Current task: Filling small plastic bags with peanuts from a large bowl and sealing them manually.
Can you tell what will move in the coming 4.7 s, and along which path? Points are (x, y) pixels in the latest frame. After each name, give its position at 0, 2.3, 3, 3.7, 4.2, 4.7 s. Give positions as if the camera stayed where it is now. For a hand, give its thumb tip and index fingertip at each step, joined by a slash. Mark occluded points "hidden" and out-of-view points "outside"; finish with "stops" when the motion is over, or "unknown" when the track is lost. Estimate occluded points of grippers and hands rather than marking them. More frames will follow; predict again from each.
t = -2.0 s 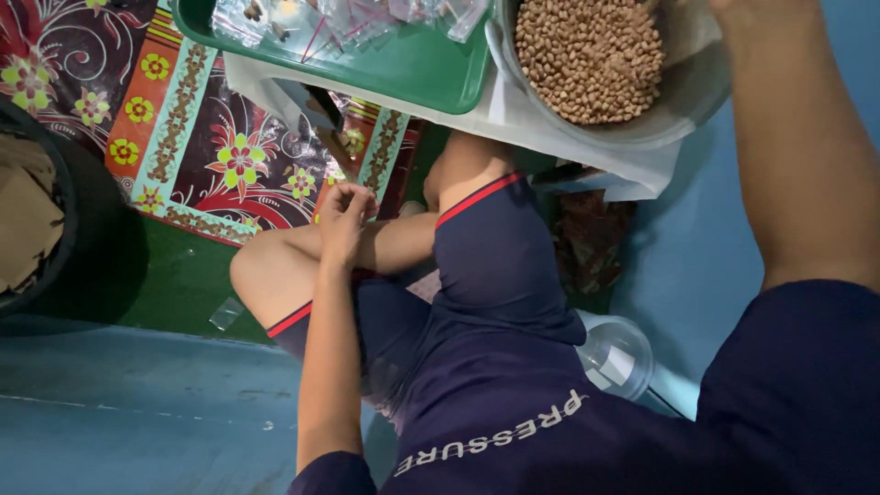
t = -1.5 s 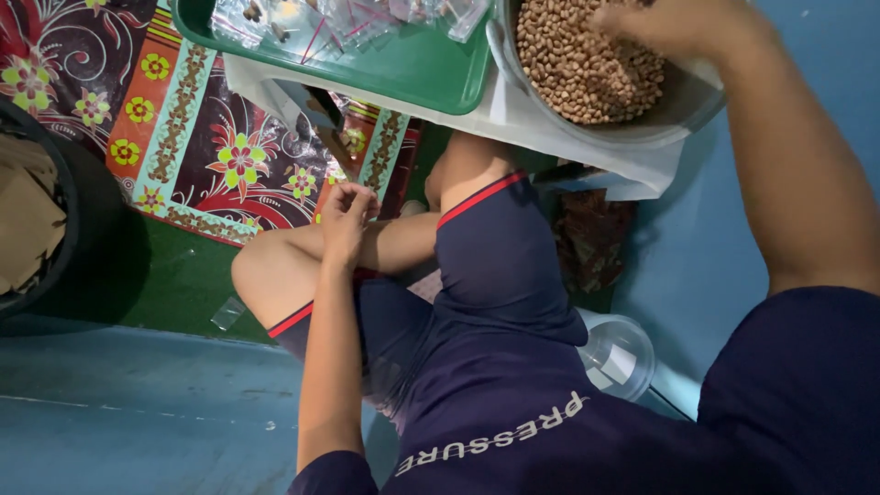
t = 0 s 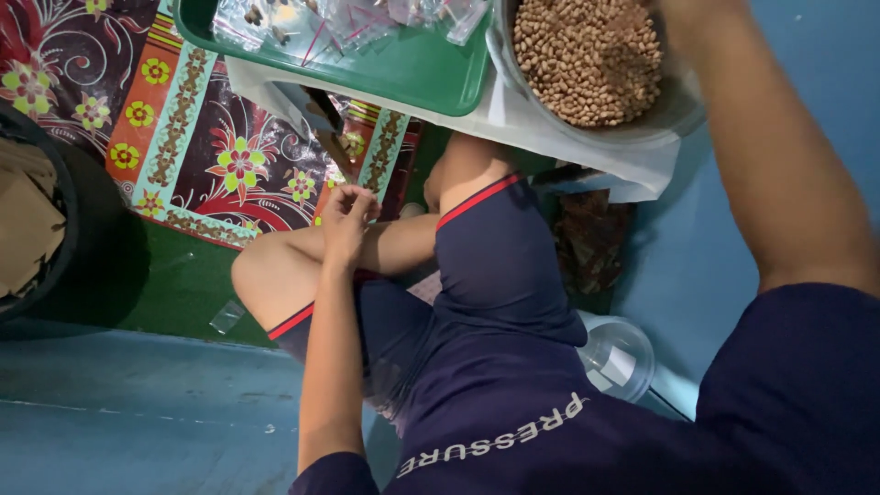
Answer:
right hand: (554, 58)/outside (584, 25)/(627, 11) (605, 18)/(647, 34) unknown

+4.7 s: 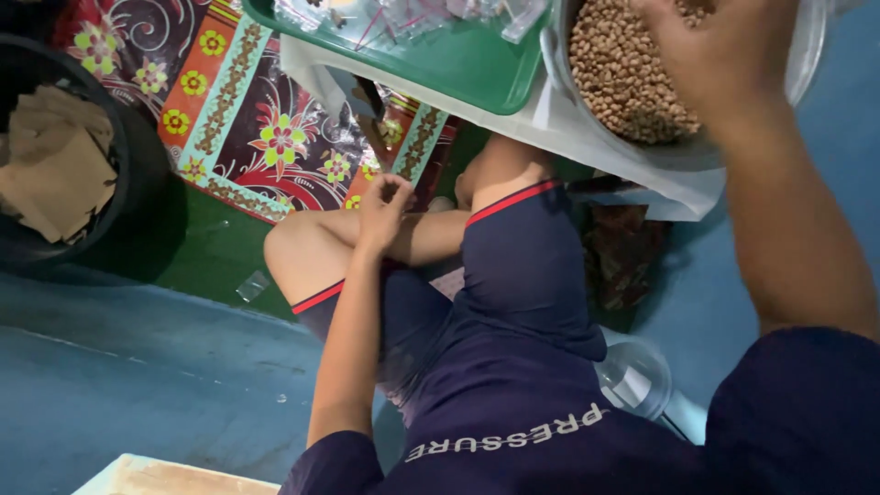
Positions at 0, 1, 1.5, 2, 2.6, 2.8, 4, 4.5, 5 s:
small clear zip bag: hidden hidden hidden (395, 236) (384, 188) (377, 189) (387, 197) (394, 205) (385, 194)
left hand: (407, 188)/(405, 187) outside/(517, 472) outside (366, 241)/(331, 220) (365, 202)/(361, 197) (368, 199)/(366, 195) (395, 211)/(389, 211) (386, 210)/(388, 216) (370, 201)/(363, 198)

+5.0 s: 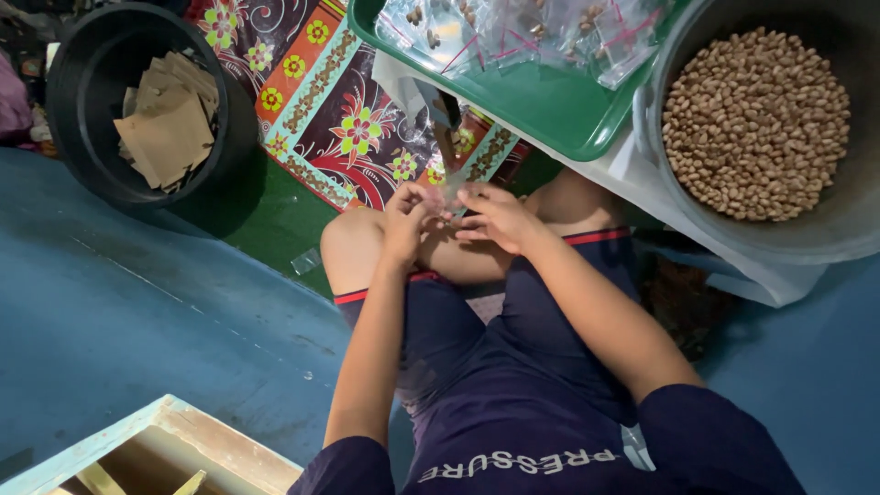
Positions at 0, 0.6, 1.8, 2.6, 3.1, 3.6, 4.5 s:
small clear zip bag: (450, 198) (456, 196) (832, 119) hidden hidden hidden hidden
left hand: (434, 202)/(428, 198) (418, 198)/(419, 197) (434, 185)/(434, 187) (436, 187)/(435, 188) (433, 194)/(435, 193) (433, 195)/(435, 196) (461, 225)/(452, 212)
right hand: (457, 192)/(463, 185) (485, 193)/(489, 181) unknown

